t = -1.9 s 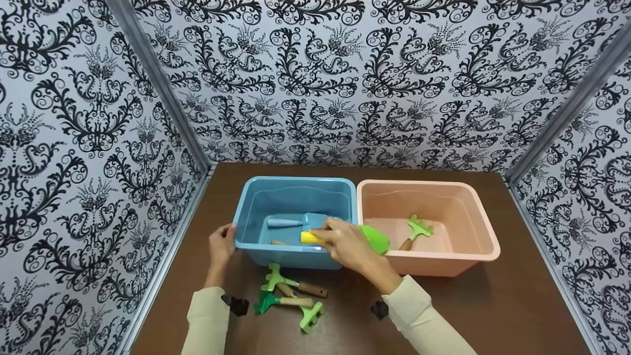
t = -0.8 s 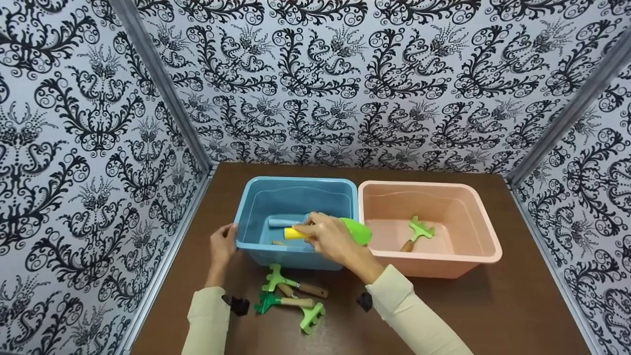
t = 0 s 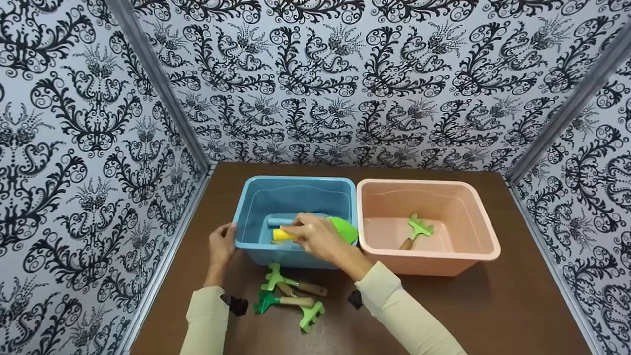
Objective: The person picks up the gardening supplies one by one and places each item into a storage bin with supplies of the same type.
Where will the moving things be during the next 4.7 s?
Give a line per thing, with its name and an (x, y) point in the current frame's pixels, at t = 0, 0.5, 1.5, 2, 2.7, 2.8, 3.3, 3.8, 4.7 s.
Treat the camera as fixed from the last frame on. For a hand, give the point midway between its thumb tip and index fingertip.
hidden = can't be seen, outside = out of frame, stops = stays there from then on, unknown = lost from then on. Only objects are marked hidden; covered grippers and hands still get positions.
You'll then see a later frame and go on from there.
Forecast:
green trowel with yellow handle: (317, 233) (310, 233) (308, 232) (312, 234) (311, 239) (311, 239) hidden hidden (320, 245)
left hand: (233, 228) (233, 228) (233, 228) (233, 227) (234, 227) (234, 227) (232, 228) (233, 229) (230, 244)
right hand: (287, 237) (279, 237) (280, 233) (286, 233) (298, 234) (297, 234) (302, 230) (315, 232) (353, 226)

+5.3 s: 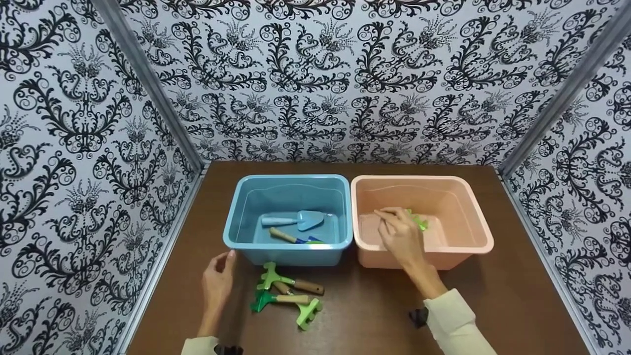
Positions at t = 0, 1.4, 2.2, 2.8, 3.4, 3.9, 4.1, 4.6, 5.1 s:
dark green rake with pale wooden handle: (279, 298) (279, 298) (279, 298) (278, 298) (278, 298) (278, 297) (278, 296) (285, 293) (293, 290)
left hand: (231, 255) (280, 296) (291, 302) (296, 300) (296, 299) (297, 295) (296, 293) (301, 290) (309, 286)
right hand: (381, 218) (454, 233) (467, 234) (472, 234) (477, 237) stops

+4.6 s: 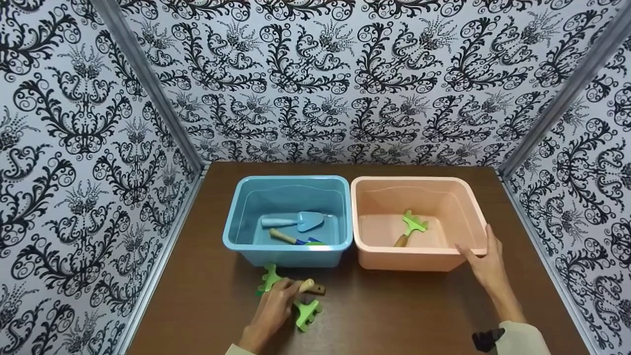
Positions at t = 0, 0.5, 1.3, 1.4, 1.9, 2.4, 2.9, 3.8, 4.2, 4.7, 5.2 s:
dark green rake with pale wooden handle: (285, 295) (293, 292) (313, 287) (318, 286) (334, 284) (355, 284) (382, 277) (390, 238) (394, 227) (391, 214) (389, 209)
left hand: (301, 291) (309, 287) (331, 282) (335, 283) (352, 278) (373, 278) (398, 277) (413, 241) (413, 221) (402, 200) (394, 196)

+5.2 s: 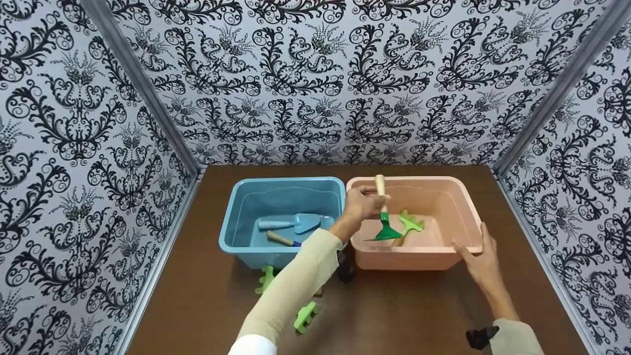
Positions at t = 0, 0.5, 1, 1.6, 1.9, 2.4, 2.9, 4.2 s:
dark green rake with pale wooden handle: (384, 209) (378, 207) (383, 207) (382, 214) (380, 220) (385, 227) (380, 234) (404, 246)
left hand: (388, 196) (378, 193) (382, 191) (383, 198) (382, 205) (385, 216) (384, 215) (369, 216)

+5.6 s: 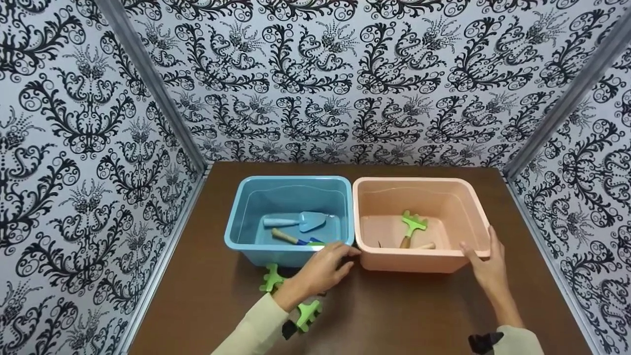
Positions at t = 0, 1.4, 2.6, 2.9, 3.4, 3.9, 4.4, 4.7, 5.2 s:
light green rake with brown wooden handle: (293, 283) (293, 283) (294, 283) (294, 283) (297, 287) (309, 291) (328, 295) (335, 294) (341, 283)
left hand: (359, 260) (324, 295) (312, 290) (311, 289) (315, 292) (333, 291) (347, 285) (352, 280) (353, 265)

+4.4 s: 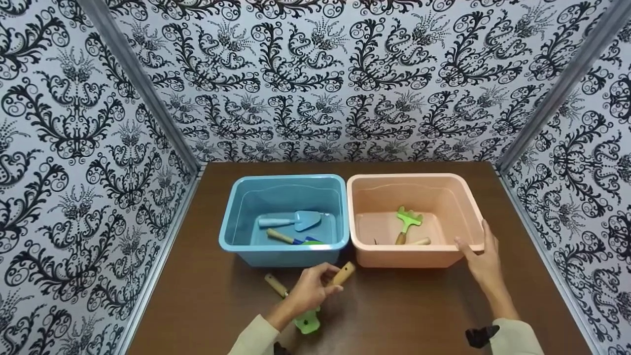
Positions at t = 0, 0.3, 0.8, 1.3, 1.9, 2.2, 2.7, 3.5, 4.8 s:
light green rake with brown wooden handle: (324, 294) (332, 293) (337, 281) (352, 270) (373, 266) (377, 262) (377, 246) (377, 214) (375, 212)
left hand: (344, 283) (348, 277) (349, 262) (361, 252) (381, 248) (384, 247) (383, 232) (378, 201) (378, 189)

